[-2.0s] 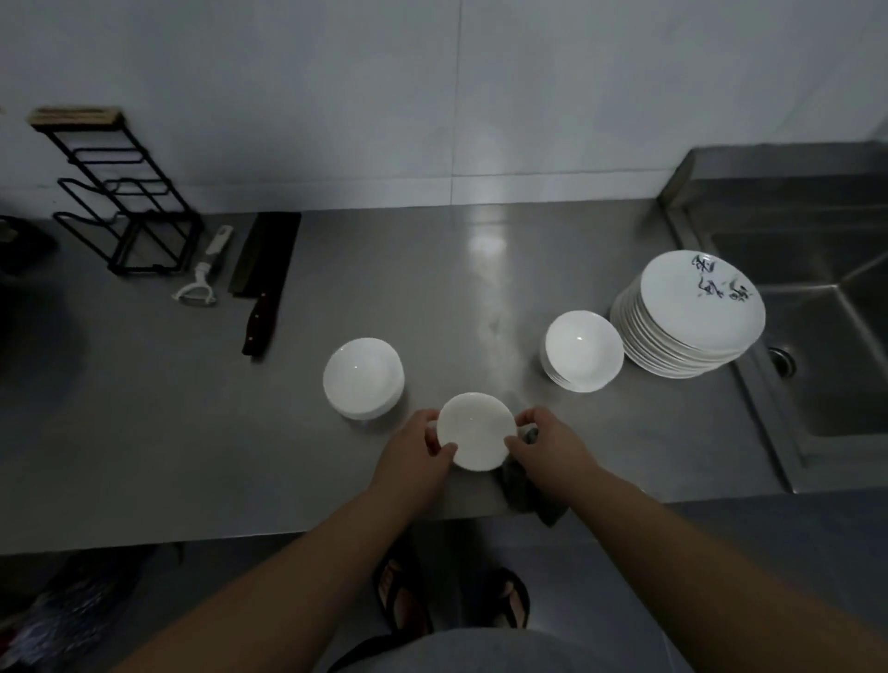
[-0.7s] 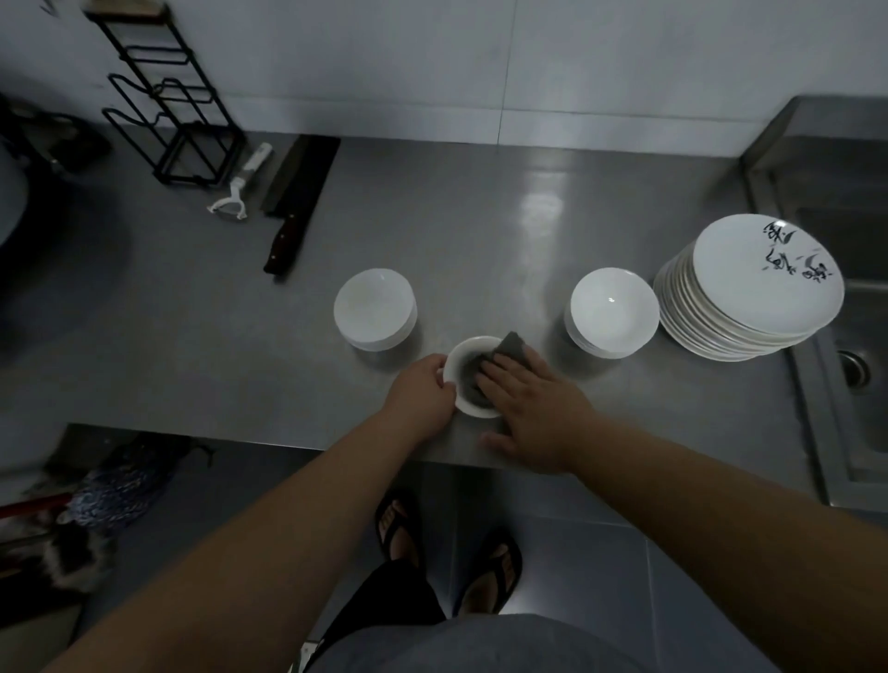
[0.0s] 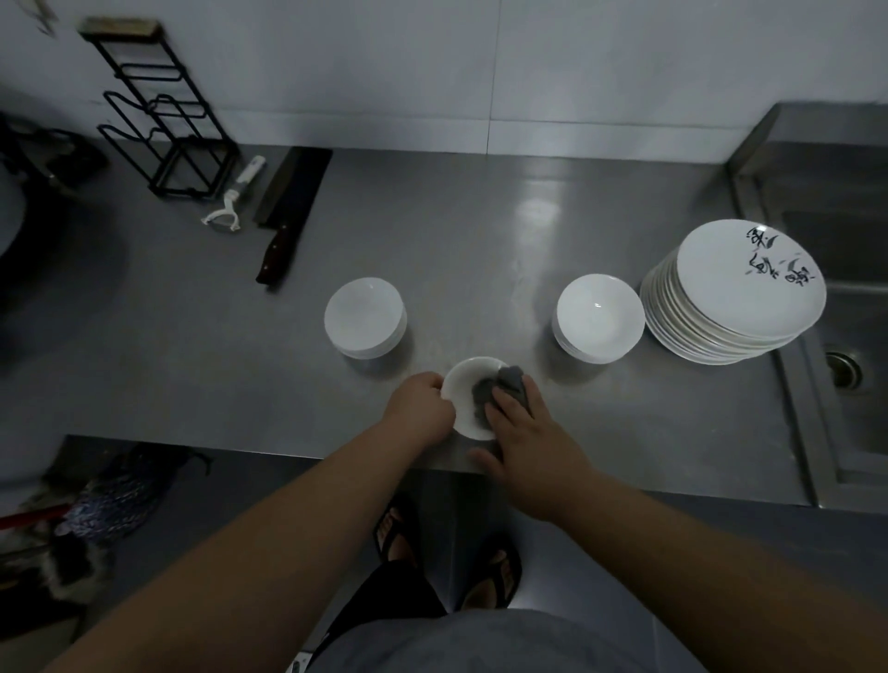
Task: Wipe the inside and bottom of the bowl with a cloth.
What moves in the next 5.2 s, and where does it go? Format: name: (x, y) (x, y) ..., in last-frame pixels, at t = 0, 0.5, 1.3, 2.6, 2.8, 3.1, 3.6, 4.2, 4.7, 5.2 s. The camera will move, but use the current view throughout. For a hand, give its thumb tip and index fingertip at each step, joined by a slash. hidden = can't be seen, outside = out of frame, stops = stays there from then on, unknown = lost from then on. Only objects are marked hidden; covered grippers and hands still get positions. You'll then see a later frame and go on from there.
gray cloth: (499, 390) (497, 388) (495, 393) (477, 403) (509, 389) (486, 319) (472, 240) outside outside outside
small white bowl: (479, 397) (480, 399) (483, 404) (478, 370) (457, 324) (432, 249) (427, 171) (508, 68) (565, 48) (570, 7)
left hand: (446, 408)/(449, 394) (452, 406)/(449, 400) (452, 383)/(452, 383) (448, 386)/(456, 369) (421, 327)/(428, 313) (381, 246)/(394, 225) (343, 136)/(387, 174) (448, 67)/(483, 44) (519, 14)/outside outside
right hand: (471, 448)/(486, 400) (472, 466)/(486, 413) (485, 468)/(487, 408) (478, 385)/(493, 413) (500, 334)/(514, 369) (487, 254)/(492, 291) (509, 142)/(490, 221) outside outside (640, 26)/outside

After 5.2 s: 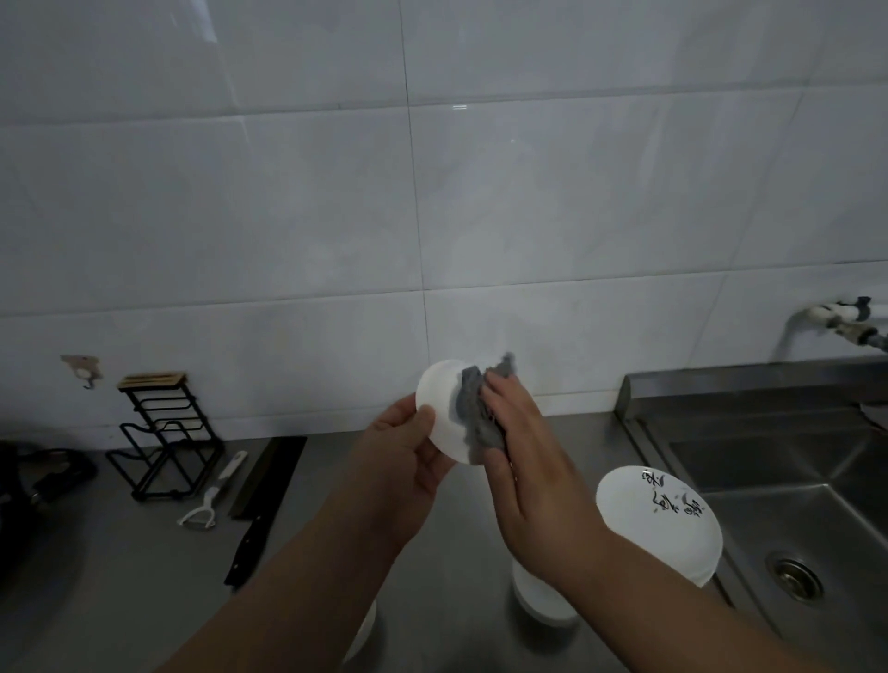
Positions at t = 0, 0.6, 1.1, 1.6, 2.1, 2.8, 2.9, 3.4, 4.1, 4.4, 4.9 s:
gray cloth: (480, 405) (528, 397) (547, 376) (516, 399) (554, 380) (508, 383) (482, 415) (571, 578) (616, 633) (604, 563) (597, 562)
small white bowl: (459, 411) (475, 420) (501, 419) (469, 409) (505, 407) (473, 396) (466, 395) (495, 501) (563, 590) (558, 572) (551, 569)
left hand: (429, 408)/(449, 390) (440, 423)/(457, 402) (469, 420)/(487, 404) (426, 411)/(452, 398) (482, 415)/(485, 394) (446, 410)/(474, 388) (440, 412)/(469, 394) (458, 481)/(480, 477) (525, 555)/(532, 564) (527, 569)/(530, 564) (524, 562)/(511, 537)
right hand: (491, 440)/(488, 386) (512, 421)/(514, 373) (540, 385)/(538, 353) (494, 442)/(527, 372) (582, 378)/(551, 347) (488, 430)/(519, 357) (444, 481)/(475, 402) (555, 473)/(565, 529) (605, 569)/(599, 579) (589, 576)/(593, 549) (585, 575)/(584, 546)

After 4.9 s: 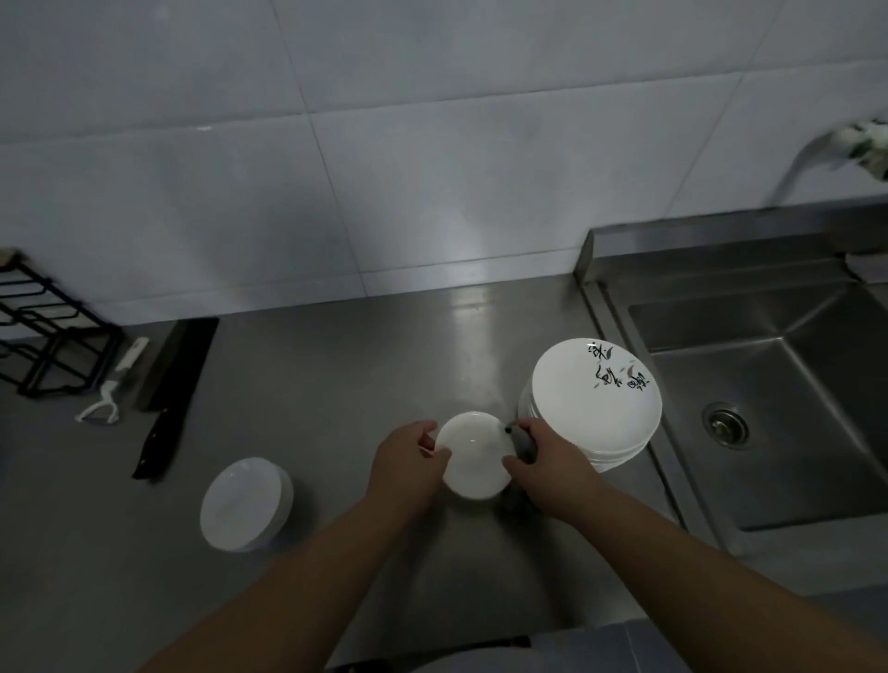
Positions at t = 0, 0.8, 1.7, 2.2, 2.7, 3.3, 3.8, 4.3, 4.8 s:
gray cloth: (522, 447) (294, 490) (360, 547) (371, 552) (356, 548) (378, 564) (366, 578) (377, 573) (378, 571)
small white bowl: (243, 502) (217, 507) (281, 538) (342, 578) (339, 572) (346, 587) (348, 613) (358, 598) (360, 598)
left hand: (446, 449)/(436, 422) (199, 520)/(188, 503) (282, 555)/(271, 516) (330, 586)/(330, 557) (327, 581)/(332, 558) (325, 576)/(337, 551) (333, 553)/(328, 531) (341, 587)/(337, 582) (350, 577)/(340, 572)
right hand: (507, 460)/(511, 430) (266, 504)/(288, 473) (334, 544)/(357, 506) (379, 590)/(393, 516) (337, 637)/(352, 552) (381, 636)/(378, 580) (362, 670)/(377, 596) (368, 672)/(382, 582) (372, 670)/(381, 587)

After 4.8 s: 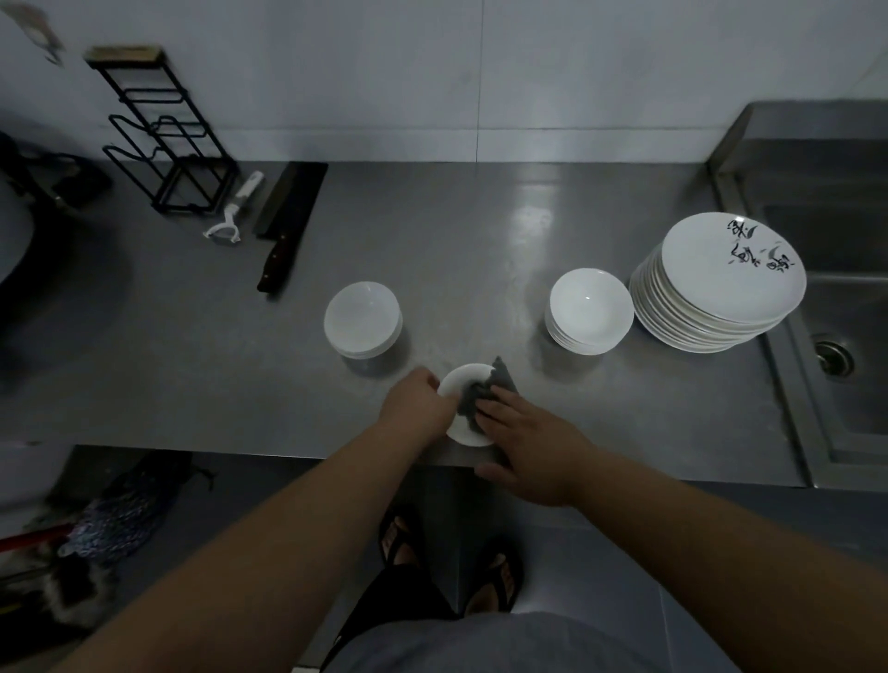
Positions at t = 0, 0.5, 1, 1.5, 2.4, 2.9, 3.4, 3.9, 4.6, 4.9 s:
gray cloth: (484, 393) (485, 387) (487, 367) (490, 336) outside outside outside outside outside outside
small white bowl: (473, 404) (476, 401) (461, 372) (439, 242) (361, 59) (405, 44) outside outside outside outside
left hand: (454, 397)/(441, 395) (453, 398)/(443, 399) (432, 385)/(425, 384) (391, 235)/(380, 239) (275, 25)/(322, 6) outside outside outside outside outside
right hand: (477, 463)/(480, 410) (481, 446)/(480, 401) (483, 389)/(498, 418) (509, 215)/(465, 285) outside outside outside outside outside outside

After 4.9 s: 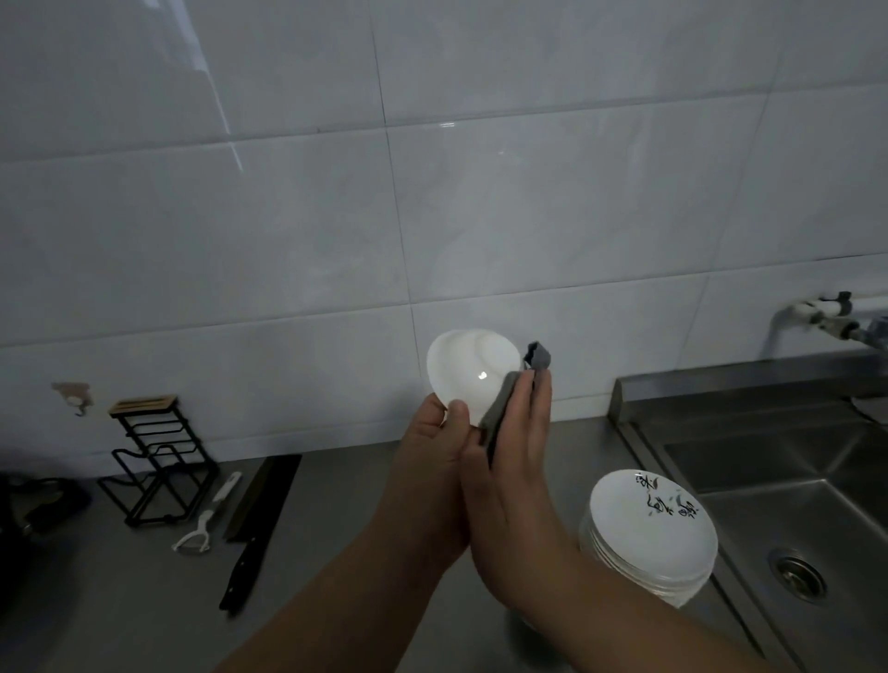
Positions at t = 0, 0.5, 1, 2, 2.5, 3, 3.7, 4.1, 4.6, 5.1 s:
gray cloth: (508, 395) (589, 509) (644, 638) (597, 566) (459, 592) (362, 632) (433, 664) outside outside outside
small white bowl: (473, 375) (523, 449) (552, 581) stops
small white bowl: (334, 636) (334, 636) (334, 636) (334, 636) (334, 636) (324, 628) (384, 652) outside outside outside
left hand: (464, 405)/(486, 378) (485, 442)/(506, 433) (515, 555)/(520, 577) (526, 588)/(511, 561) (356, 614)/(353, 601) (299, 653)/(294, 635) (359, 672)/(357, 636) outside outside outside
right hand: (468, 434)/(525, 356) (571, 400)/(548, 411) (599, 548)/(596, 585) (588, 579)/(590, 559) (439, 603)/(451, 583) (341, 646)/(361, 599) (408, 669)/(425, 631) outside/(494, 665) outside outside

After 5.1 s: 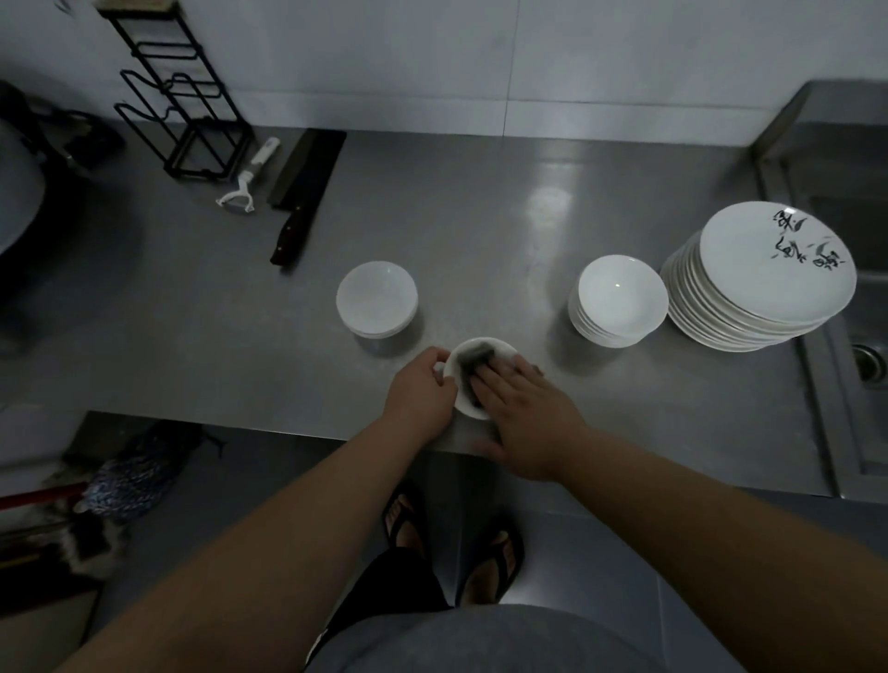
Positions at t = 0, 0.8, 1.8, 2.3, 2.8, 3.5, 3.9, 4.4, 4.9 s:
gray cloth: (475, 368) (483, 382) (481, 388) (485, 391) (488, 391) (562, 410) (542, 322) (479, 191) outside
small white bowl: (481, 377) (481, 388) (487, 392) (494, 393) (501, 392) (503, 324) (495, 244) (410, 104) outside
left hand: (449, 375)/(456, 365) (463, 362)/(455, 340) (458, 357)/(452, 360) (466, 367)/(459, 372) (475, 378)/(479, 383) (455, 322)/(460, 322) (436, 238)/(441, 240) (325, 97)/(366, 92) outside
right hand: (472, 437)/(478, 381) (488, 457)/(481, 394) (490, 455)/(488, 392) (498, 458)/(496, 399) (500, 444)/(496, 405) (554, 341)/(564, 364) (569, 236)/(577, 295) (495, 79)/(467, 62) (239, 2)/outside

